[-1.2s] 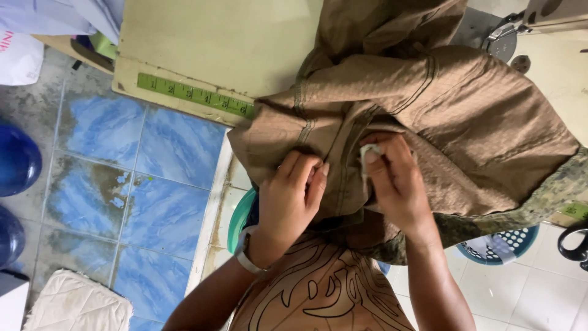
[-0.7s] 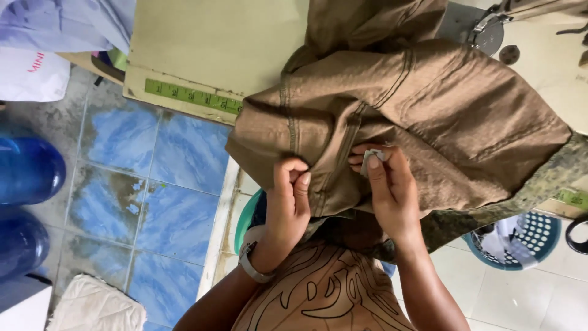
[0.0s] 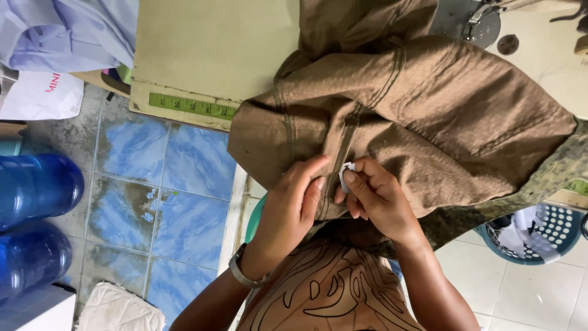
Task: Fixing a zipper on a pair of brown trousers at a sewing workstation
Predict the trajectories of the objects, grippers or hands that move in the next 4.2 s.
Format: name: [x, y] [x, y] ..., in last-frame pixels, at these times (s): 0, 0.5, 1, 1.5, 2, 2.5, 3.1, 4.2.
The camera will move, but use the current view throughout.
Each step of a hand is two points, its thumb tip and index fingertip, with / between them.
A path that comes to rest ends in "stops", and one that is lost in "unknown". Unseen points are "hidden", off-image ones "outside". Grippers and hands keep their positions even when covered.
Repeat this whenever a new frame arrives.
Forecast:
brown trousers with camouflage waistband: [390, 118] [398, 120] [406, 115] [401, 116] [399, 108] [404, 85] [402, 89] [402, 97]
small white razor blade: [347, 175] [358, 178] [366, 173] [398, 150] [423, 119] [428, 59] [427, 69] [381, 122]
left hand: [322, 181]/[331, 157] [332, 183]/[350, 165] [338, 182]/[360, 163] [350, 143]/[366, 129] [340, 146]/[352, 127] [326, 91]/[346, 67] [251, 90]/[254, 83] [350, 130]/[346, 135]
right hand: [350, 172]/[342, 180] [361, 175]/[354, 184] [371, 173]/[361, 181] [399, 156]/[393, 151] [423, 119]/[417, 120] [429, 63]/[429, 67] [427, 70]/[428, 74] [382, 124]/[383, 129]

